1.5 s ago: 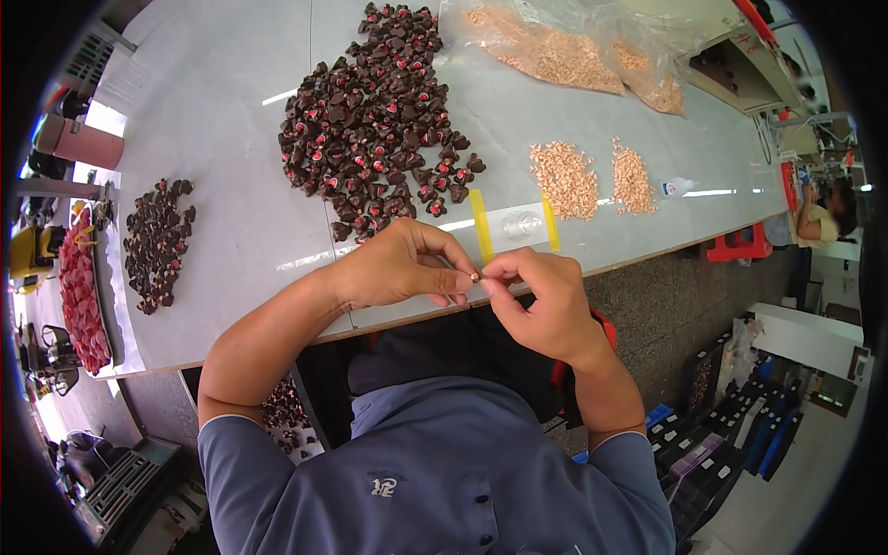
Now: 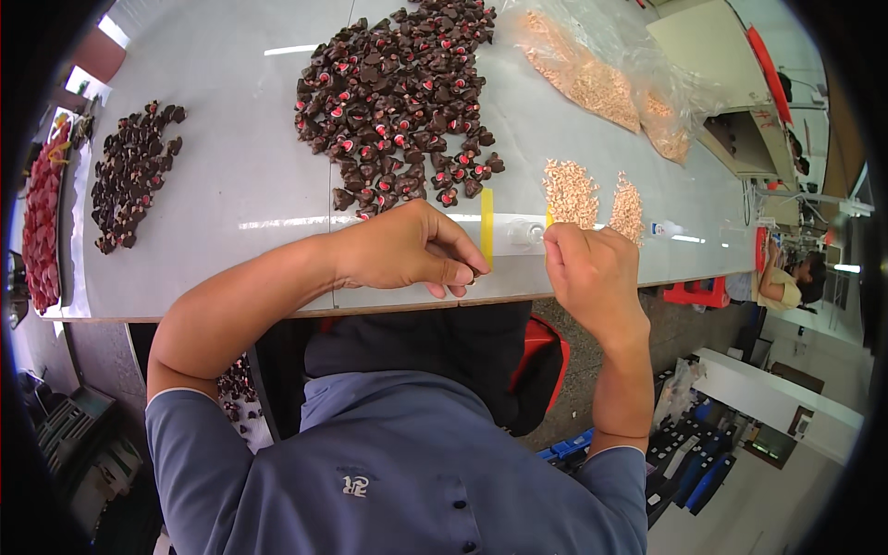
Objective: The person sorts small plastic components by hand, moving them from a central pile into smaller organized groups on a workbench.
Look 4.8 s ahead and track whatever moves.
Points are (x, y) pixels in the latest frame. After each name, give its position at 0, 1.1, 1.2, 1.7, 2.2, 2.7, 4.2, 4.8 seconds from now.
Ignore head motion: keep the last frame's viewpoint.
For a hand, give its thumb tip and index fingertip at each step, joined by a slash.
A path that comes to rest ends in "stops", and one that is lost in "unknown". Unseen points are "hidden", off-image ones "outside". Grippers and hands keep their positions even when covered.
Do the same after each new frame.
small dark brown plastic piece: (473, 273) (471, 271) (472, 271) (459, 278) (453, 253) hidden hidden hidden
small dark brown plastic piece: hidden hidden hidden hidden hidden hidden (315, 207) (444, 273)
left hand: (468, 279)/(477, 273) (473, 267)/(479, 262) (472, 268)/(479, 263) (458, 278)/(465, 275) (453, 251)/(462, 242) (205, 123)/(197, 100) (314, 223)/(328, 204) (440, 285)/(456, 274)
right hand: (553, 241)/(559, 243) (494, 269)/(496, 267) (493, 268)/(497, 266) (474, 264)/(500, 257) (576, 251)/(582, 250) (569, 241)/(575, 237) (560, 240)/(565, 235) (559, 244)/(564, 241)

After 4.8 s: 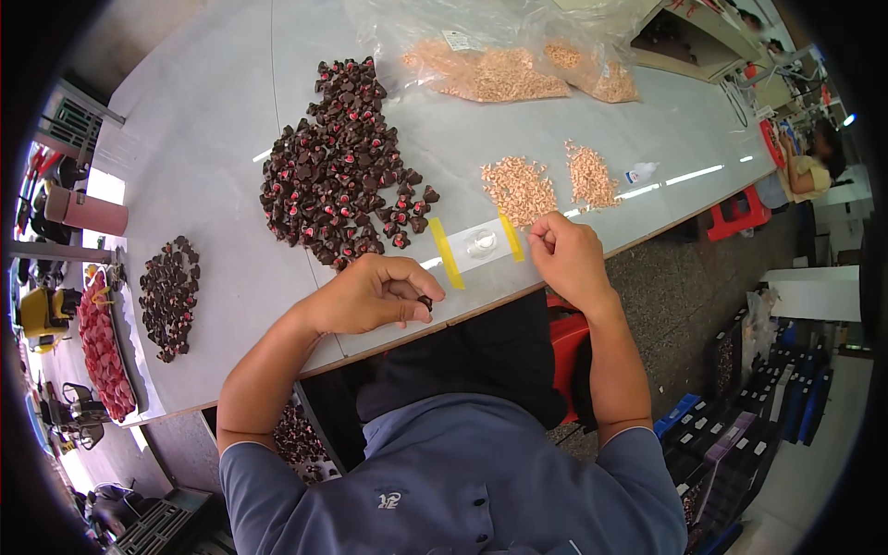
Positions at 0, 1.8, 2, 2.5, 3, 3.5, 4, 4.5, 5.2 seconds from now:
small dark brown plastic piece: (425, 302) (441, 296) (440, 294) (444, 288) (444, 286) (439, 286) (431, 292) (432, 292) (441, 307)
left hand: (424, 314)/(436, 300) (444, 310)/(452, 298) (444, 308)/(454, 295) (442, 293)/(452, 285) (440, 289)/(449, 279) (437, 288)/(447, 278) (430, 295)/(437, 283) (430, 294)/(437, 282) (440, 300)/(446, 295)
right hand: (536, 236)/(539, 232) (515, 241)/(512, 241) (517, 237)/(513, 235) (508, 239)/(504, 237) (470, 282)/(464, 280) (458, 287)/(452, 285) (614, 209)/(614, 209) (592, 215)/(595, 212) (486, 280)/(492, 276)

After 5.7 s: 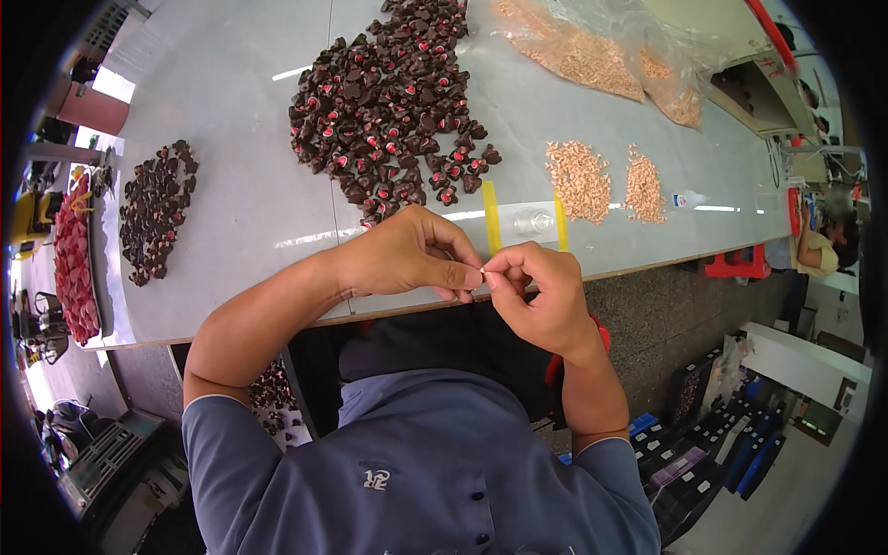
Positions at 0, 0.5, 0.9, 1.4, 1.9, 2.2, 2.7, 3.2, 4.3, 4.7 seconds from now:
small dark brown plastic piece: (481, 276) (484, 277) (482, 273) (484, 268) (483, 262) (482, 264) (474, 272) (473, 260) (244, 148) (212, 187)
left hand: (481, 279)/(478, 278) (483, 280)/(481, 279) (482, 282)/(487, 274) (480, 268)/(488, 262) (477, 264)/(487, 256) (479, 264)/(487, 256) (471, 272)/(479, 268) (467, 260)/(479, 255) (241, 152)/(232, 116) (219, 191)/(203, 161)
right hand: (492, 272)/(496, 267) (495, 271)/(498, 266) (555, 239)/(555, 237) (560, 227)/(562, 223) (507, 260)/(507, 256) (501, 259)/(502, 257) (482, 259)/(511, 252) (627, 233)/(628, 234) (669, 324)/(664, 322) (657, 296)/(655, 292)

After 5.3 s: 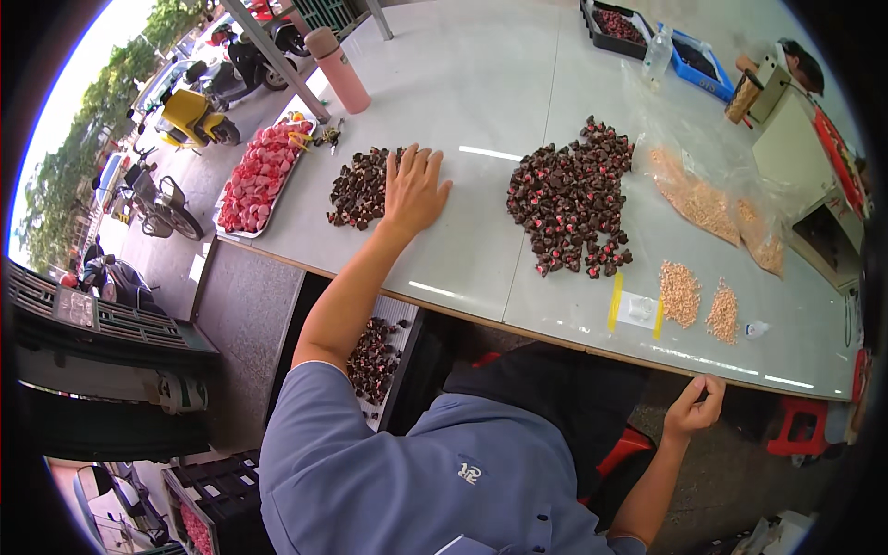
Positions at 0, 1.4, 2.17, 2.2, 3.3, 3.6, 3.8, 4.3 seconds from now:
small heap of dark brown plastic pieces: (365, 187) (363, 216) (389, 223) (389, 223) (392, 221) (364, 256) (330, 289) (355, 346)
left hand: (446, 183)/(438, 151) (365, 205)/(358, 199) (350, 171)/(347, 162) (345, 175)/(340, 169) (436, 213)/(423, 194) (377, 260)/(370, 245) (335, 278)/(325, 259) (310, 269)/(305, 267)
right hand: (703, 377)/(701, 377) (583, 313)/(586, 312) (594, 301)/(595, 303) (595, 302)/(596, 303) (602, 295)/(604, 301) (604, 296)/(606, 299) (608, 297)/(608, 301) (592, 292)/(594, 297)

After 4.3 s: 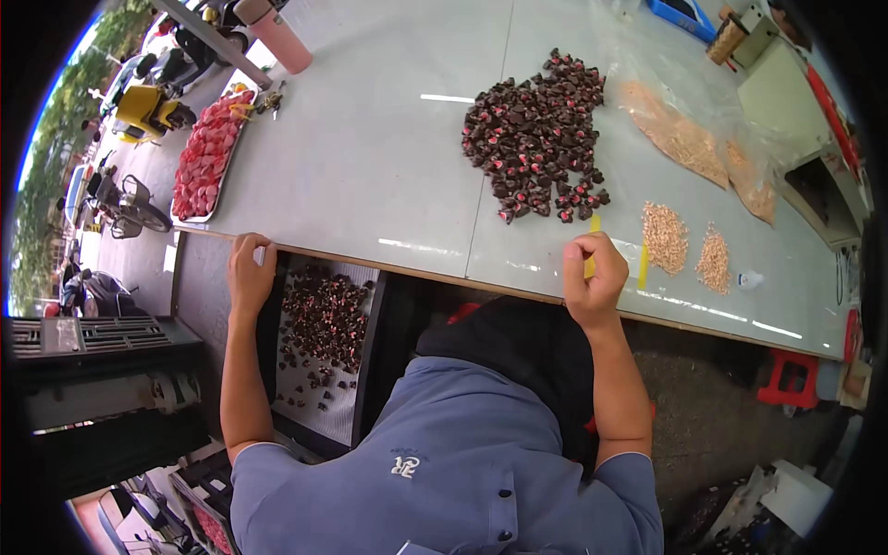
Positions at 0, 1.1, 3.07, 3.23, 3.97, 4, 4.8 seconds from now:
small dark brown plastic piece: hidden (500, 231) (582, 286) (576, 293) (580, 295) (580, 294) (583, 277)
left hand: (268, 242)/(264, 240) (497, 234)/(503, 221) (577, 287)/(575, 290) (574, 292)/(573, 294) (579, 294)/(576, 297) (579, 294)/(577, 296) (582, 278)/(590, 279)
right hand: (572, 244)/(574, 249) (665, 281)/(667, 273) (591, 291)/(599, 282) (586, 295)/(592, 290) (600, 296)/(603, 291) (606, 295)/(608, 290) (645, 268)/(652, 266)

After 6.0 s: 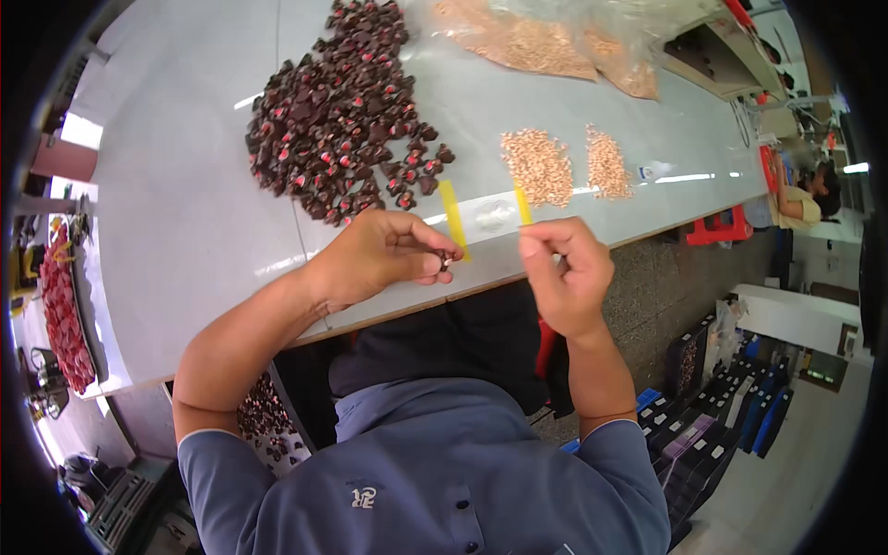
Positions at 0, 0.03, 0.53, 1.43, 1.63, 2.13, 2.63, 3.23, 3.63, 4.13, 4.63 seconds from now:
small dark brown plastic piece: (444, 259) (442, 262) (425, 266) (429, 269) (418, 279) (460, 269) (459, 273) (464, 276) (463, 278) (457, 277) (438, 272)
left hand: (443, 264)/(452, 252) (439, 265)/(447, 252) (425, 269)/(428, 253) (427, 271)/(433, 258) (420, 275)/(424, 270) (459, 270)/(455, 274) (460, 280)/(455, 281) (462, 279)/(457, 281) (461, 283)/(454, 285) (455, 284)/(450, 287) (435, 281)/(449, 269)
right hand: (523, 237)/(527, 229) (548, 225)/(549, 219) (594, 203)/(597, 197) (581, 210)/(589, 210) (470, 261)/(481, 258) (469, 268)/(472, 266) (466, 269)/(473, 266) (471, 271)/(479, 270) (473, 272)/(479, 271) (468, 274)/(474, 271) (504, 246)/(506, 246)

